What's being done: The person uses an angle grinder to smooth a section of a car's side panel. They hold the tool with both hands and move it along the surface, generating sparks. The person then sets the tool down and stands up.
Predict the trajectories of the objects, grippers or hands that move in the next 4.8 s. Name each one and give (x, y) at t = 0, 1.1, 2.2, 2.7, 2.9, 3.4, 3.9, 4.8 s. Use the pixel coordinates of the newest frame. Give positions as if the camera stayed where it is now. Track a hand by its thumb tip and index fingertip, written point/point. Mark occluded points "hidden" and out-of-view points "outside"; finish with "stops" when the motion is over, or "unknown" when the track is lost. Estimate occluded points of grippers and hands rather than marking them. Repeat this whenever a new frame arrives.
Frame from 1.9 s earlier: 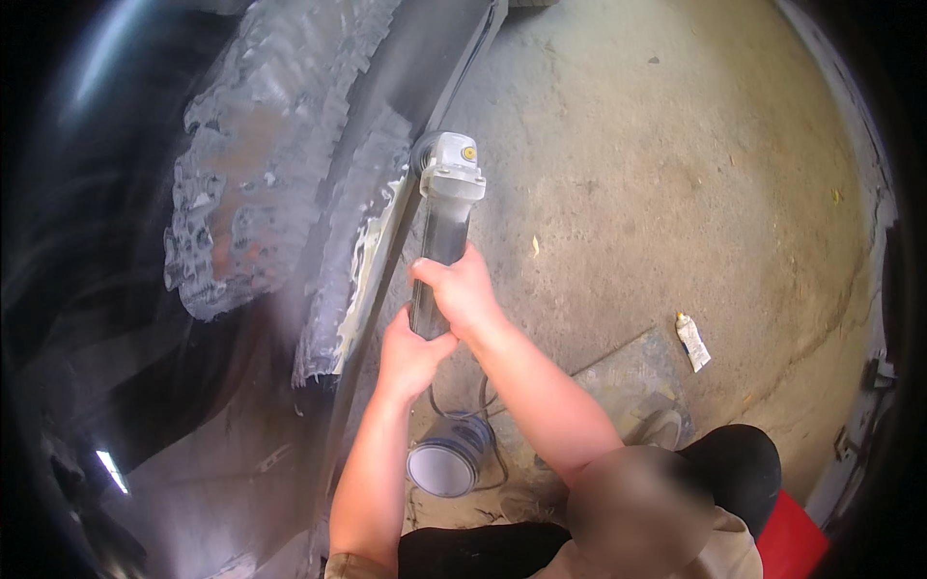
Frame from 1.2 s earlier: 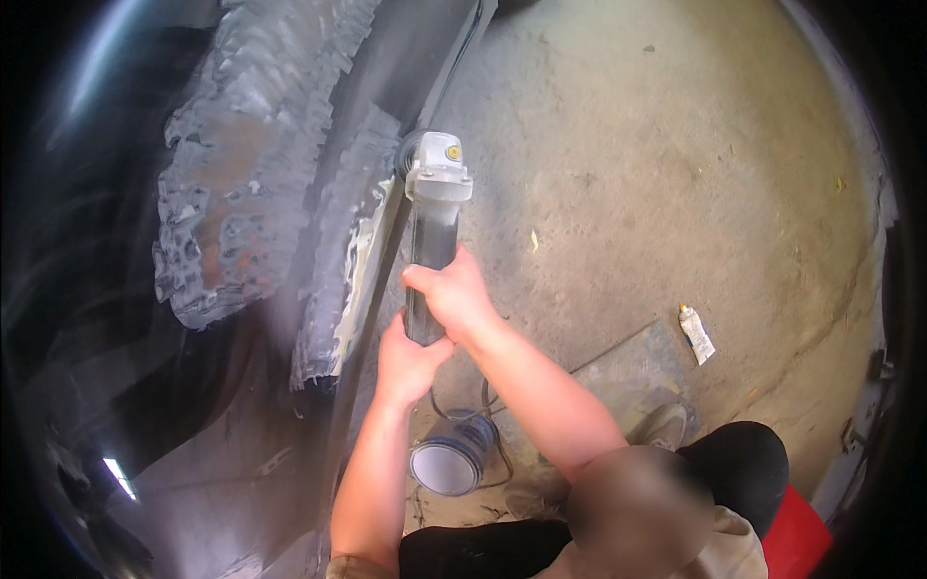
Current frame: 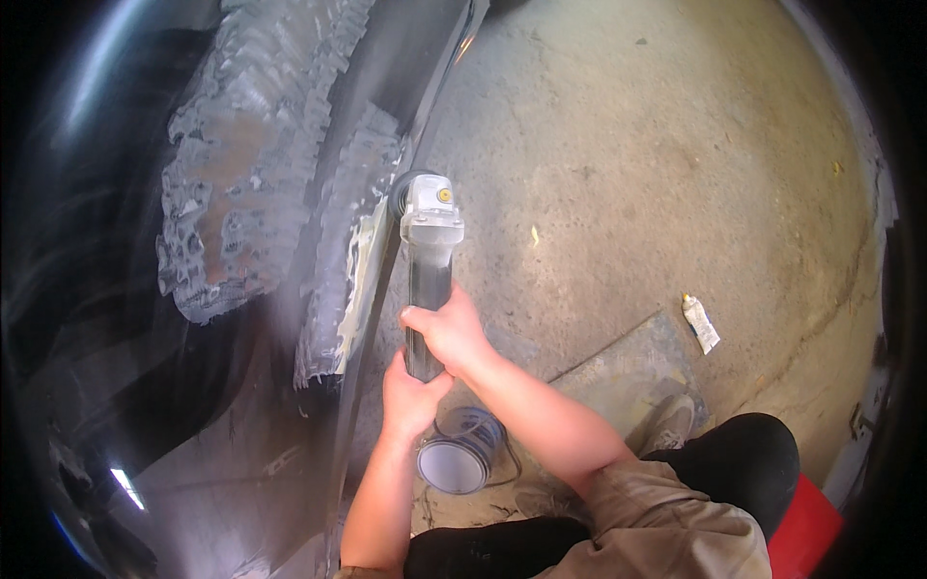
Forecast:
gray and silver angle grinder: (430, 262) (434, 229) (418, 282) (426, 279) (430, 279) (423, 277) (416, 264) (420, 302)
left hand: (451, 369)/(431, 349) (452, 341)/(433, 319) (451, 389)/(425, 366) (451, 387)/(427, 365) (453, 388)/(429, 365) (446, 385)/(423, 363) (447, 376)/(423, 353) (448, 404)/(426, 381)
right hand: (406, 313)/(415, 287) (409, 278)/(414, 262) (400, 336)/(408, 310) (403, 334)/(410, 307) (405, 332)/(411, 308) (398, 330)/(404, 305) (395, 320)/(402, 295) (397, 352)/(411, 322)

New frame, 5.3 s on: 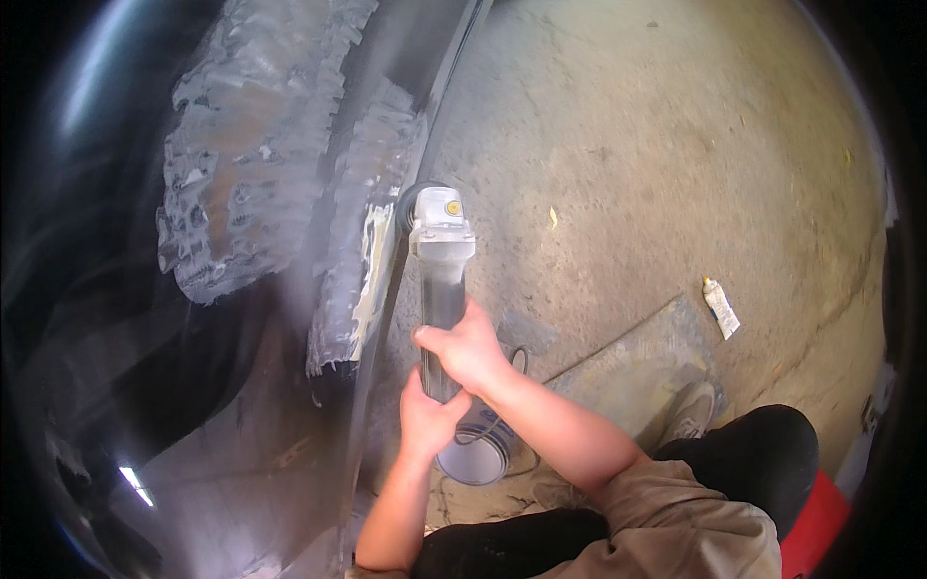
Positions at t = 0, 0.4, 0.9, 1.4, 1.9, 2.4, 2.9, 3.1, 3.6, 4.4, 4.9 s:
gray and silver angle grinder: (442, 279) (438, 265) (422, 292) (433, 295) (421, 295) (416, 294) (425, 258) (423, 255) (488, 282) (481, 300) (492, 328)
left hand: (467, 387)/(445, 363) (465, 377)/(444, 351) (465, 397)/(439, 369) (462, 404)/(439, 374) (458, 405)/(434, 375) (458, 399)/(431, 369) (455, 374)/(428, 346) (458, 371)/(431, 345) (492, 402)/(464, 365) (498, 416)/(441, 371) (467, 465)/(406, 399)
right hand: (418, 330)/(428, 303) (415, 321)/(427, 290) (410, 349)/(422, 314) (409, 352)/(425, 318) (406, 353)/(422, 318) (401, 346)/(417, 312) (399, 316)/(412, 284) (404, 314)/(413, 283) (452, 336)/(460, 317) (462, 353)/(448, 341) (478, 373)/(437, 361)

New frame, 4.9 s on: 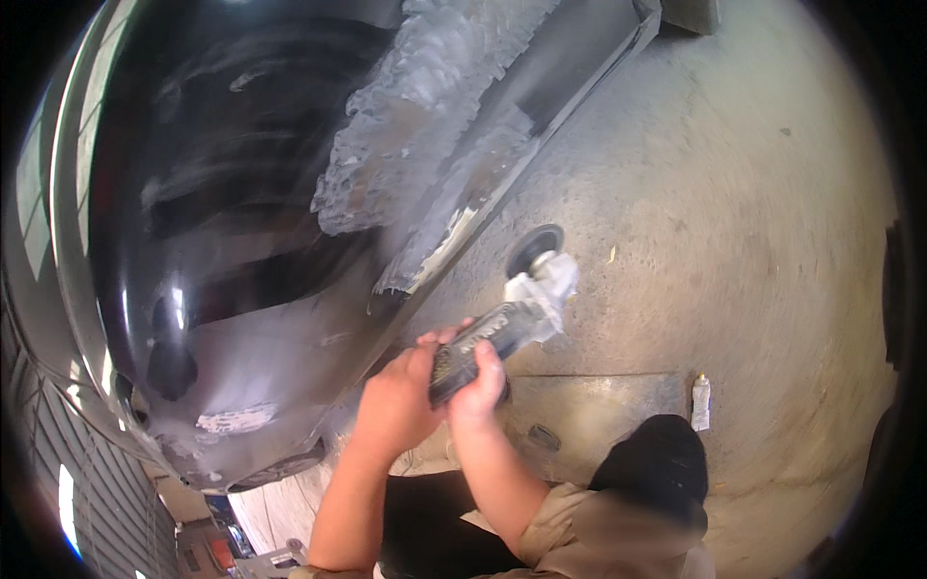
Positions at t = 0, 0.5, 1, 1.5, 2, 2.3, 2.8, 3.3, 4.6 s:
gray and silver angle grinder: (510, 320) (503, 322) (469, 322) (432, 316) (442, 312) (455, 304) (477, 280) (481, 271) (480, 296)
left hand: (447, 399)/(432, 337) (470, 402)/(457, 350) (446, 397)/(435, 351) (424, 394)/(408, 355) (432, 388)/(417, 345) (444, 380)/(433, 338) (459, 362)/(452, 315) (465, 357)/(458, 309) (464, 375)/(453, 330)
right hand: (485, 345)/(465, 322) (458, 353)/(467, 329) (428, 347)/(435, 337) (396, 348)/(405, 337) (407, 339)/(415, 329) (422, 326)/(431, 317) (439, 303)/(449, 297) (446, 294)/(455, 287) (447, 318)/(453, 313)

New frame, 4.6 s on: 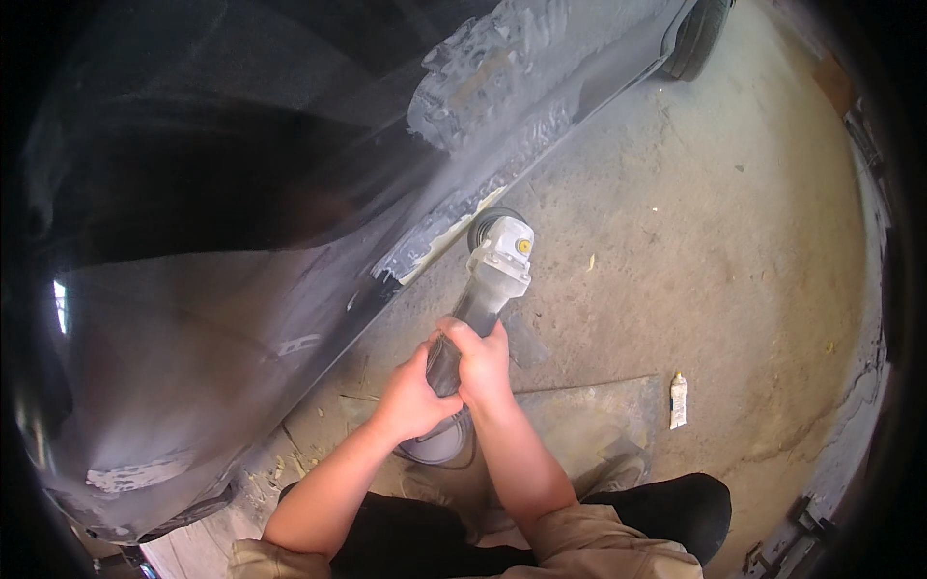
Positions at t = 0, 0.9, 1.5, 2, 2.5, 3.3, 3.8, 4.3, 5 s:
gray and silver angle grinder: (485, 295) (477, 333) (421, 381) (409, 377) (408, 371) (411, 368) (419, 364) (422, 358) (422, 346)
left hand: (462, 395)/(439, 340) (450, 430)/(417, 375) (415, 474)/(380, 423) (411, 468)/(384, 422) (408, 463)/(380, 419) (410, 458)/(382, 414) (410, 454)/(384, 408) (410, 449)/(385, 403) (415, 444)/(389, 396)
right hand: (447, 321)/(449, 316) (437, 361)/(436, 352) (382, 414)/(400, 388) (377, 410)/(384, 388) (374, 404)/(382, 382) (378, 397)/(386, 379) (383, 389)/(394, 369) (385, 383)/(395, 362) (386, 378)/(397, 357)

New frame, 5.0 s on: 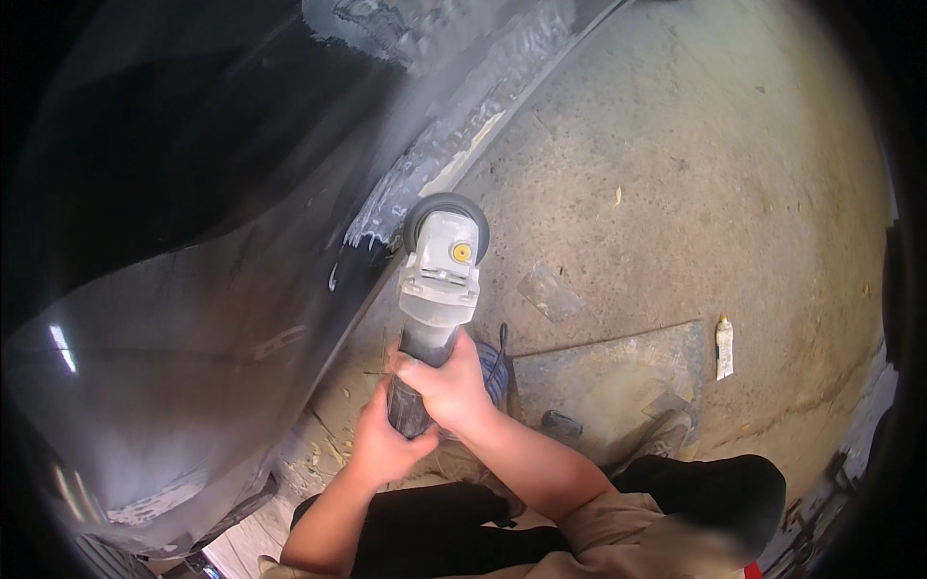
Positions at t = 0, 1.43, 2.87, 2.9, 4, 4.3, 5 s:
gray and silver angle grinder: (435, 316) (444, 305) (451, 279) (453, 278) (467, 256) (475, 249) (488, 232)
left hand: (439, 427)/(405, 375) (442, 418)/(410, 365) (448, 400)/(418, 344) (448, 399)/(419, 343) (457, 383)/(428, 329) (461, 375)/(434, 322) (475, 361)/(444, 305)
right hand: (395, 360)/(406, 333) (402, 345)/(412, 319) (414, 320)/(426, 293) (415, 319)/(426, 292) (429, 295)/(437, 272) (437, 283)/(445, 264) (452, 265)/(458, 246)

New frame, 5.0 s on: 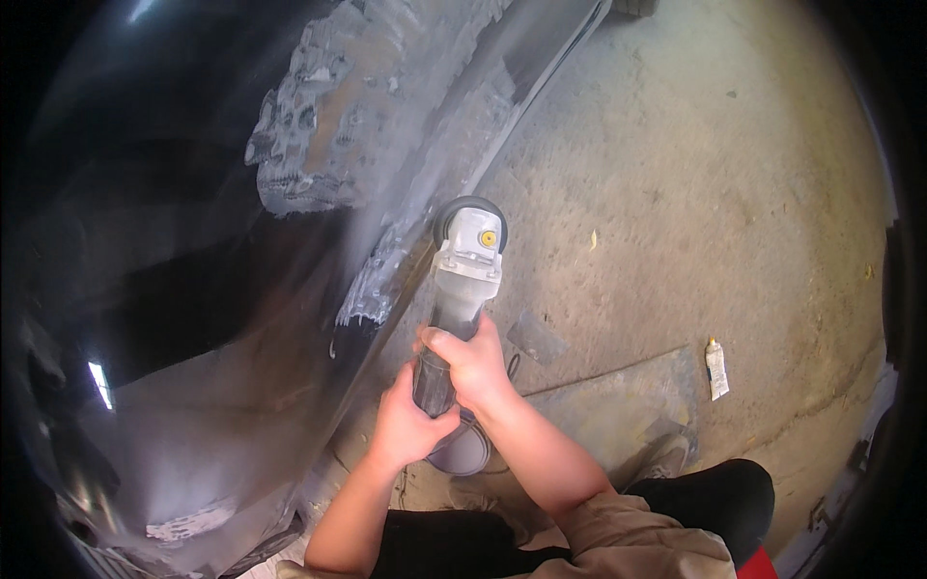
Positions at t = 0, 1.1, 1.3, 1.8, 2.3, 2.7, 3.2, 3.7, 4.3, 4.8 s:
gray and silver angle grinder: (459, 298) (462, 290) (469, 289) (469, 287) (467, 293) (458, 307) (453, 317) (449, 320) (453, 300) (454, 359)
left hand: (457, 406)/(430, 361) (460, 400)/(432, 352) (465, 397)/(438, 351) (465, 394)/(440, 349) (466, 400)/(438, 355) (459, 411)/(431, 366) (456, 418)/(431, 375) (457, 421)/(426, 376) (457, 406)/(429, 361) (457, 450)/(427, 413)
right hand: (427, 331)/(434, 313) (431, 322)/(440, 304) (438, 319)/(445, 301) (440, 316)/(446, 298) (437, 323)/(444, 304) (430, 339)/(437, 318) (424, 350)/(432, 325) (418, 352)/(427, 326) (424, 332)/(431, 311) (423, 384)/(434, 365)

